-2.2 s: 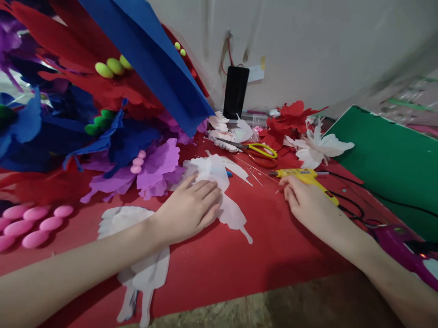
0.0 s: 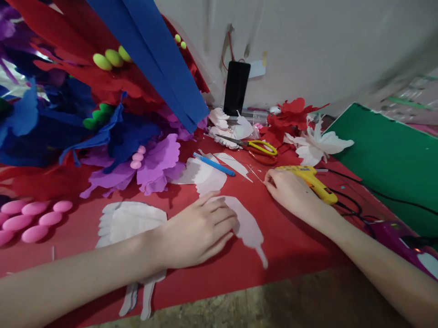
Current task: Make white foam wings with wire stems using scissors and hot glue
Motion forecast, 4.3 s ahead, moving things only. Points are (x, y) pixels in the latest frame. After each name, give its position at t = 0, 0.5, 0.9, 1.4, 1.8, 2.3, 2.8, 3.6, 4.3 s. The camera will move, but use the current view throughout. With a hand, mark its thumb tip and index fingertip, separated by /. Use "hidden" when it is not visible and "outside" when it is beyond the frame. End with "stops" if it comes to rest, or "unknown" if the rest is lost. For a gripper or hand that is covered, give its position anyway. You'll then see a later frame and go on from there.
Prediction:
white foam wing cutout: (241, 220) (228, 242) (236, 245) (226, 234) (231, 241) stops
thin wire: hidden hidden hidden (251, 203) (218, 219) (216, 221) stops
left hand: (232, 232)/(237, 228) (232, 247)/(224, 248) (225, 247)/(231, 242) (230, 275)/(240, 252) (212, 261)/(230, 231) (207, 258)/(222, 231) (212, 254)/(222, 229) (207, 261)/(220, 235) (210, 262)/(223, 234)
right hand: (270, 182)/(268, 185) (274, 175)/(275, 177) (277, 169)/(274, 175) (275, 197)/(274, 201) (274, 209)/(270, 214) (277, 213)/(272, 218) (270, 223)/(268, 229) (258, 223)/(258, 229) (249, 222)/(248, 227)

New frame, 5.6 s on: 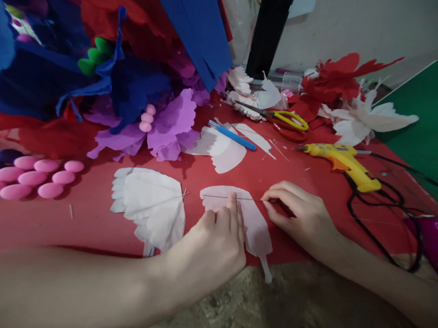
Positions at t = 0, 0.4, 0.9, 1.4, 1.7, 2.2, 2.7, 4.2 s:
thin wire: (231, 198) (232, 197) (254, 180) (244, 172) (238, 141) (248, 169) (234, 129) (265, 146)
yellow and red scissors: (275, 118) (275, 118) (275, 118) (275, 118) (275, 118) (276, 112) hidden (305, 163)
left hand: (221, 236)/(239, 209) (220, 236)/(238, 209) (246, 178)/(243, 189) (242, 178)/(246, 190) (237, 145)/(235, 155) (247, 175)/(243, 183) (230, 140)/(233, 138) (274, 143)/(269, 156)
right hand: (269, 198)/(266, 204) (266, 199)/(265, 205) (271, 182)/(270, 190) (252, 173)/(249, 181) (380, 51)/(389, 104) (275, 113)/(276, 99) unknown

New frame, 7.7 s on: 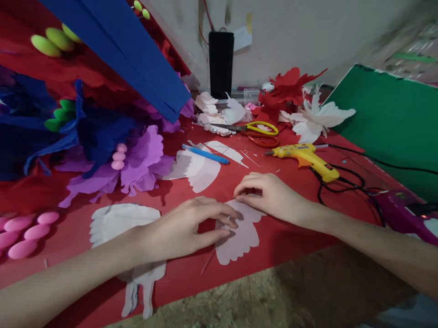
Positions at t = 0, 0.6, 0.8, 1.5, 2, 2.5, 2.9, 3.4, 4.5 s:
white foam wing cutout: (240, 230) (240, 226) (240, 227) (243, 224) stops
thin wire: (215, 246) (229, 225) (231, 222) (233, 226) (235, 225) stops
left hand: (231, 233)/(240, 230) (237, 218)/(240, 196) (235, 226)/(236, 187) (242, 267)/(239, 192) (239, 265)/(242, 193) (237, 258)/(239, 193) (237, 259)/(239, 194) (236, 259)/(237, 196) (238, 241)/(236, 199)
right hand: (238, 197)/(236, 200) (255, 210)/(247, 217) (258, 211)/(244, 214) (259, 218)/(241, 218) stops

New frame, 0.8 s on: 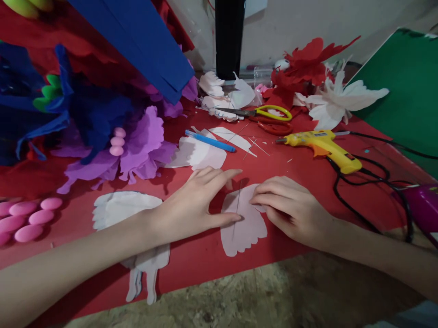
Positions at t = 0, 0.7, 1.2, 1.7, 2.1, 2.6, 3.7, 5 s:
left hand: (240, 218)/(242, 176) (247, 259)/(246, 182) (245, 257)/(249, 183) (242, 250)/(246, 183) (242, 251)/(246, 184) (241, 251)/(244, 186) (244, 233)/(242, 190) (245, 253)/(242, 191)
right hand: (267, 203)/(251, 206) (267, 210)/(247, 209) (267, 208)/(246, 206) (266, 208)/(247, 208) (266, 210)/(248, 209) (266, 209)/(249, 208) (266, 210)/(248, 209) (265, 221)/(245, 218)

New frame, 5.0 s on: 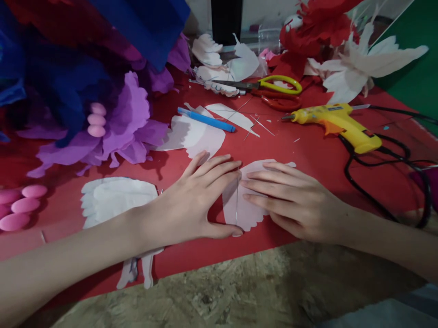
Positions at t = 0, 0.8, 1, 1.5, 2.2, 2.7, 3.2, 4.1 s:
yellow hot glue gun: (334, 120) (334, 120) (334, 120) (332, 119) (367, 70) (309, 140) (300, 162) (301, 163)
left hand: (244, 238)/(242, 175) (242, 239)/(234, 191) (240, 239)/(234, 192) (238, 237)/(234, 192) (239, 238)/(233, 194) (241, 237)/(240, 174) stops
right hand: (267, 206)/(244, 203) (277, 176)/(259, 167) (316, 132)/(311, 122) (339, 133)/(338, 126) (356, 117)/(361, 92) (291, 176)/(315, 138) (289, 191)/(314, 169) (295, 189)/(313, 169)

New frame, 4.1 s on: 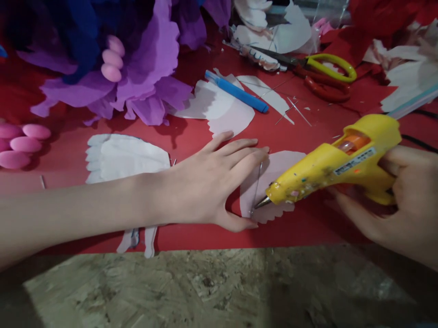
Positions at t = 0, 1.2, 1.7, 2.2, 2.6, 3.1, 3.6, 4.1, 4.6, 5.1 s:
yellow hot glue gun: (346, 159) (364, 135) (356, 149) (348, 164) (344, 163) (343, 159) (349, 147) (338, 157) (354, 137) (359, 132)
left hand: (254, 226)/(268, 160) (253, 228)/(257, 177) (254, 226)/(257, 178) (256, 228)/(264, 163) (256, 229)/(265, 164) (255, 227)/(264, 172) (256, 227)/(258, 176) (253, 228)/(255, 178) (255, 221)/(254, 180) (256, 222)/(250, 184)
right hand: (322, 189)/(349, 171) (340, 162)/(370, 136) unknown

